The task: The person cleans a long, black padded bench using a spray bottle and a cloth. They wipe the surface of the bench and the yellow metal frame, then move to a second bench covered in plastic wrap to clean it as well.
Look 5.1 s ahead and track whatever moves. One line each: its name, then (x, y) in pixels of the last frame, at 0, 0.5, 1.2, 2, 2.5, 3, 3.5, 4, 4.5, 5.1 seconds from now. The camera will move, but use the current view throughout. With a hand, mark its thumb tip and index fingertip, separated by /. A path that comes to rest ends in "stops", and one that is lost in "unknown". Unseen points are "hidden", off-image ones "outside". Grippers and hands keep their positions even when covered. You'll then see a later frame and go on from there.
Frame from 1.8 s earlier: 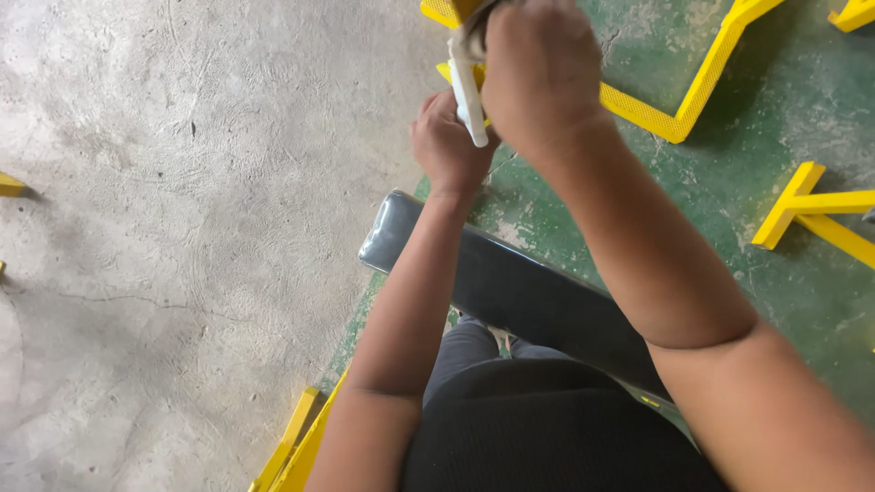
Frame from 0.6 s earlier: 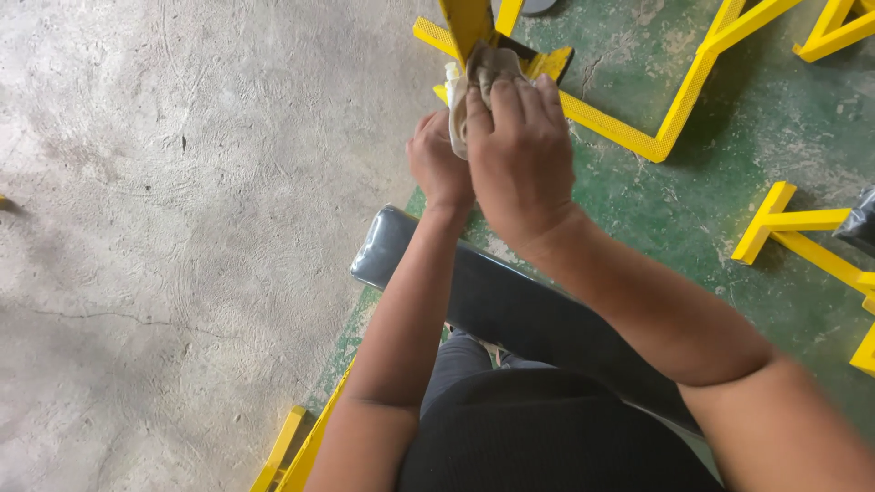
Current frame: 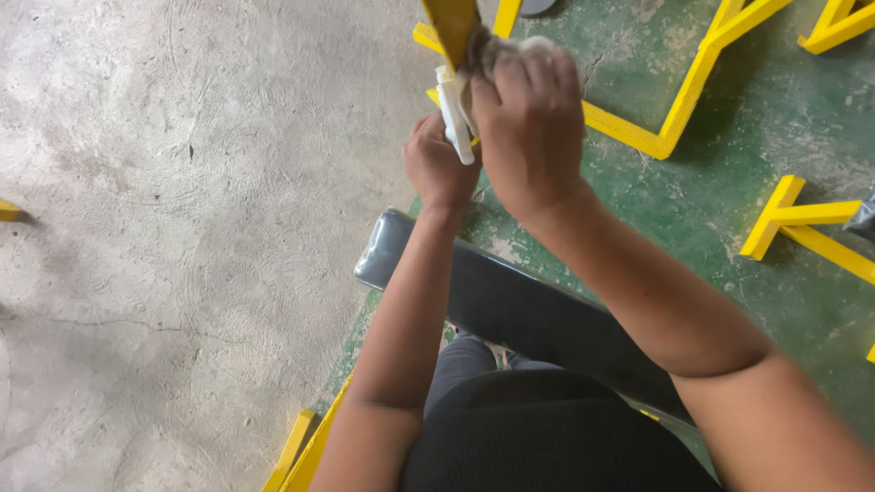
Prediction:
dirty white cleaning cloth: (498, 63) (562, 94) (522, 119) (485, 163) (504, 142) (563, 85) (510, 141) (489, 162) (534, 116) (503, 55)
left hand: (475, 126)/(464, 126) (510, 131)/(465, 137) (477, 94)/(461, 110) (479, 95)/(459, 106) (484, 93)/(464, 103) (487, 91)/(461, 102) (482, 95)/(459, 103) (482, 97)/(459, 108) (483, 92)/(458, 99) (483, 94)/(460, 101)
right hand: (484, 89)/(485, 75) (581, 108)/(572, 76) (500, 142)/(510, 108) (482, 166)/(482, 151) (501, 147)/(513, 116) (548, 114)/(552, 98) (494, 149)/(504, 123) (486, 161)/(489, 141) (545, 74)/(522, 58) (528, 61)/(511, 57)

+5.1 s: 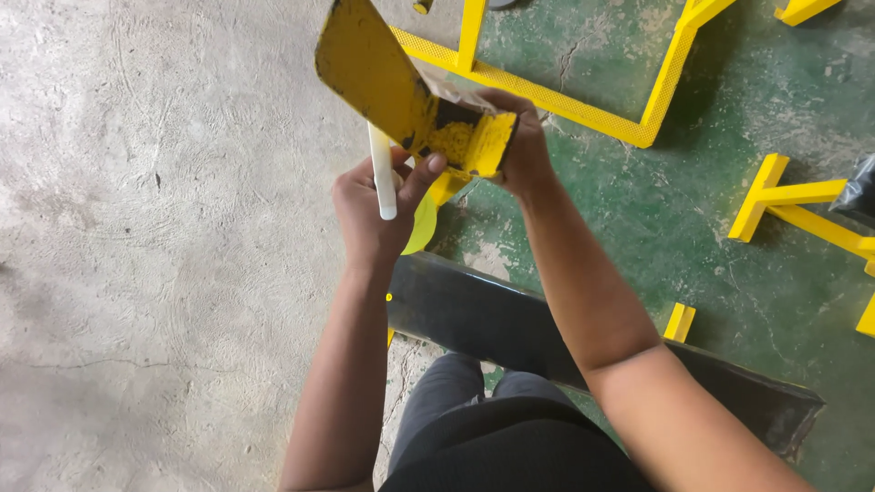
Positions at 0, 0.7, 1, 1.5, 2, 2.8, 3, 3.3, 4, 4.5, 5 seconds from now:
yellow-green spray bottle with white trigger head: (395, 187) (395, 191) (395, 189) (396, 184) (397, 187) (396, 187) (398, 189) (402, 186) (407, 210) (403, 204) (372, 203)
dirty white cleaning cloth: (462, 98) (511, 118) (529, 125) (484, 85) (489, 183) (467, 205) (466, 205) (489, 182) (475, 173) (472, 180) (458, 164)
left hand: (438, 160)/(416, 161) (441, 167)/(417, 171) (440, 166)/(415, 168) (441, 159)/(417, 160) (441, 164)/(419, 168) (446, 166)/(422, 161) (448, 166)/(424, 161) (451, 160)/(424, 156) (446, 165)/(436, 170) (453, 164)/(432, 164) (418, 211)/(392, 200)
right hand: (489, 104)/(471, 100) (466, 140)/(447, 133) (479, 120)/(459, 115) (517, 70)/(486, 61) (466, 154)/(464, 139) (468, 154)/(460, 145) (483, 158)/(469, 145) (503, 187)/(506, 151) (457, 211)/(472, 187) (446, 220)/(447, 191) (427, 200)/(424, 173)

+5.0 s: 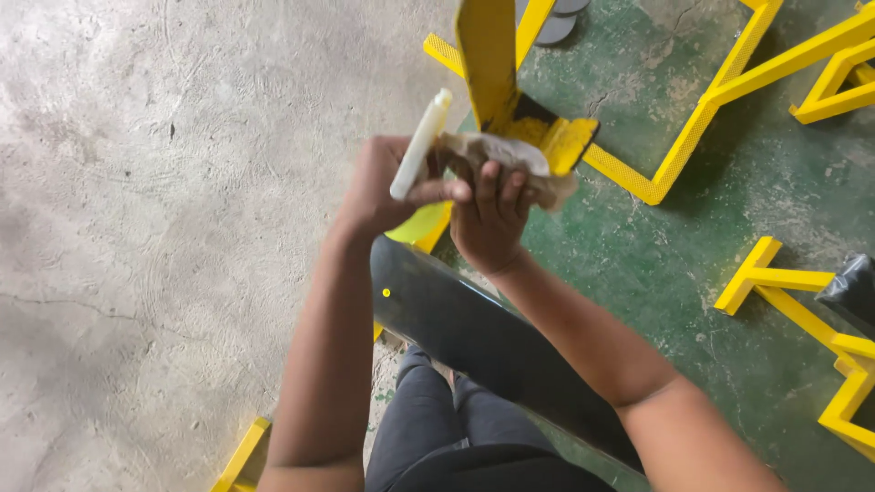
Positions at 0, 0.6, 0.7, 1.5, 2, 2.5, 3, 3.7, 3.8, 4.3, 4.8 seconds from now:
yellow-green spray bottle with white trigger head: (420, 175) (414, 176) (417, 177) (423, 172) (424, 146) (424, 159) (417, 172) (422, 166) (427, 171) (406, 218) (423, 292)
dirty white cleaning cloth: (503, 161) (468, 188) (463, 188) (466, 198) (497, 199) (480, 204) (457, 200) (469, 219) (471, 221) (470, 230) (459, 215)
left hand: (465, 192)/(439, 177) (442, 184)/(433, 169) (441, 188)/(441, 161) (445, 182)/(446, 165) (449, 162)/(458, 130) (454, 178)/(452, 151) (439, 183)/(436, 161) (468, 183)/(432, 173) (474, 186)/(442, 175) (439, 197)/(438, 184) (450, 270)/(450, 248)
right hand: (463, 191)/(469, 162) (440, 204)/(448, 181) (440, 205)/(442, 182) (441, 207)/(444, 185) (438, 187)/(453, 162) (449, 203)/(451, 190) (446, 213)/(439, 200) (476, 235)/(467, 218) (479, 238)/(469, 220) (501, 228)/(492, 201) (469, 256)/(455, 229)

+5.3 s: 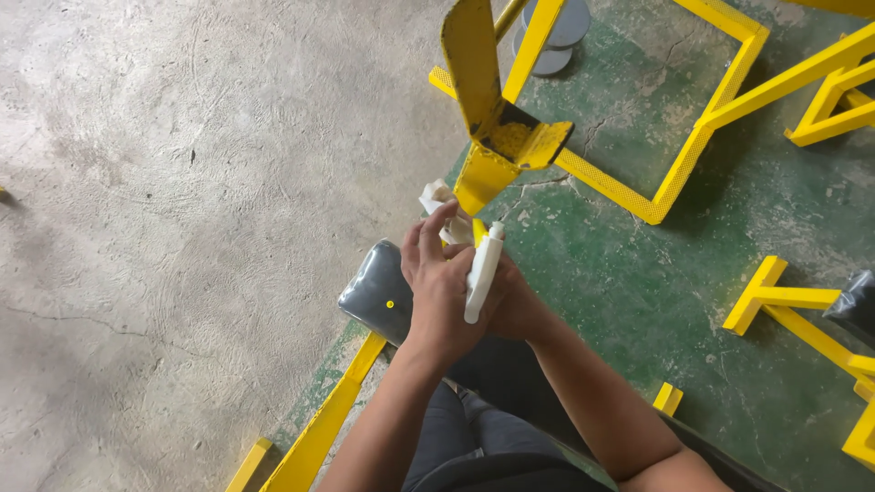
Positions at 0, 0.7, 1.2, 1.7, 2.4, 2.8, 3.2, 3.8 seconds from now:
yellow-green spray bottle with white trigger head: (481, 276) (485, 274) (504, 267) (525, 249) (511, 247) (498, 247) stops
dirty white cleaning cloth: (444, 212) (436, 239) (448, 226) (423, 190) (442, 117) (455, 23) (445, 109) (450, 44)
left hand: (511, 278)/(498, 245) (448, 287)/(446, 219) (437, 234)/(436, 209) (386, 162)/(415, 157) (448, 123)/(461, 105) (446, 62)/(453, 46) (461, 136)/(468, 110) (448, 91)/(457, 61)
right hand: (457, 294)/(449, 250) (469, 296)/(459, 263) (484, 285)/(478, 270) (501, 256)/(499, 240) (483, 255)/(516, 194) (479, 252)/(494, 210) (480, 259)/(507, 196) (477, 258)/(491, 216)

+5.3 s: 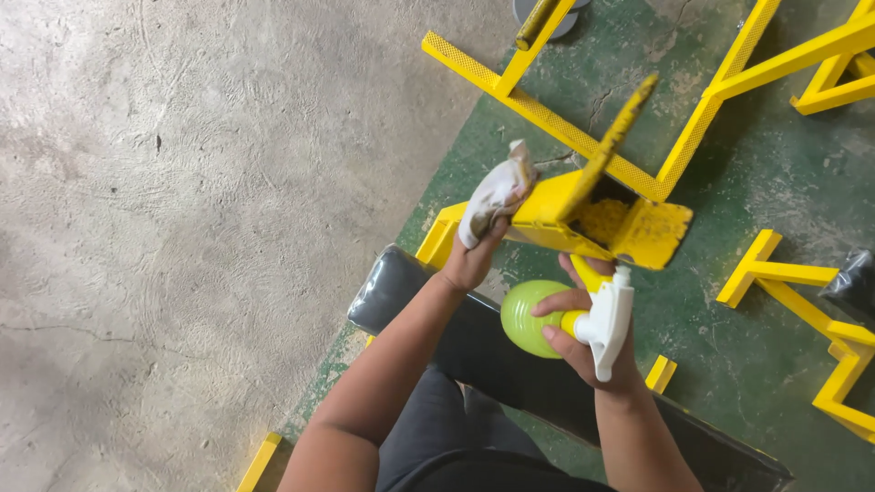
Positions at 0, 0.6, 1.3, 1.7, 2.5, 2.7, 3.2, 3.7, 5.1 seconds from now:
yellow-green spray bottle with white trigger head: (570, 321) (571, 321) (566, 314) (565, 315) (594, 315) (588, 316) stops
dirty white cleaning cloth: (498, 194) (495, 188) (507, 196) (483, 197) (507, 196) (494, 192) (491, 189) (509, 172) (506, 226)
left hand: (504, 223)/(510, 202) (493, 206)/(507, 190) (514, 225)/(520, 197) (491, 217)/(497, 199) (520, 237)/(523, 203) (501, 220)/(507, 195) (488, 209)/(500, 195) (531, 177)/(551, 155) (535, 254)/(540, 224)
right hand: (549, 332)/(573, 269) (550, 331)/(540, 313) (546, 326)/(538, 305) (546, 325)/(535, 307) (579, 333)/(584, 277) (574, 331)/(571, 295) (574, 326)/(580, 295) (572, 324)/(578, 295) (563, 328)/(570, 288)

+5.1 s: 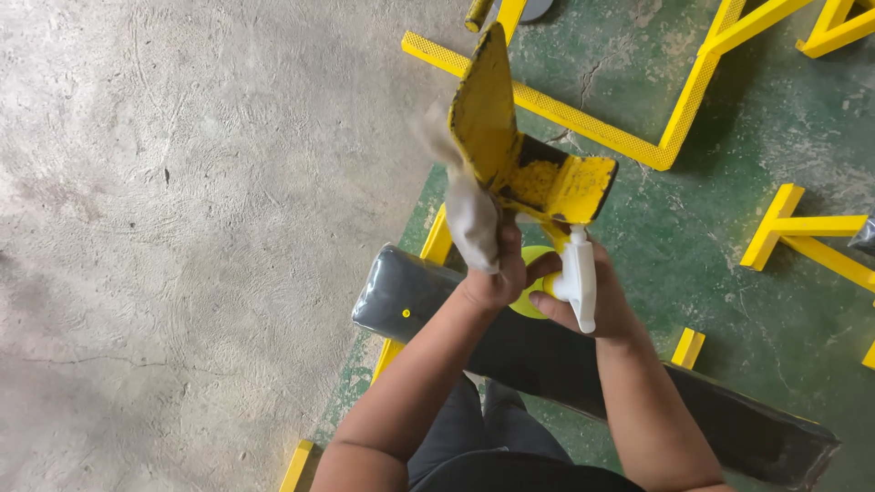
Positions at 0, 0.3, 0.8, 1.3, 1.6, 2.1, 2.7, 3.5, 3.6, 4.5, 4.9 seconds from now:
yellow-green spray bottle with white trigger head: (556, 282) (549, 286) (531, 315) (529, 350) (542, 380) (567, 424) (550, 487) outside outside outside outside
dirty white cleaning cloth: (468, 205) (458, 201) (442, 211) (467, 273) (489, 318) (521, 395) (509, 451) outside outside outside outside
left hand: (501, 230)/(500, 198) (489, 225)/(475, 191) (444, 220)/(451, 201) (450, 286)/(468, 256) (471, 322)/(497, 298) (543, 453)/(511, 370) outside/(476, 462) outside outside outside outside
right hand: (536, 300)/(536, 259) (533, 298)/(527, 284) (514, 328)/(516, 321) (522, 369)/(514, 356) (534, 398)/(522, 383) (566, 457)/(556, 440) outside outside outside outside outside

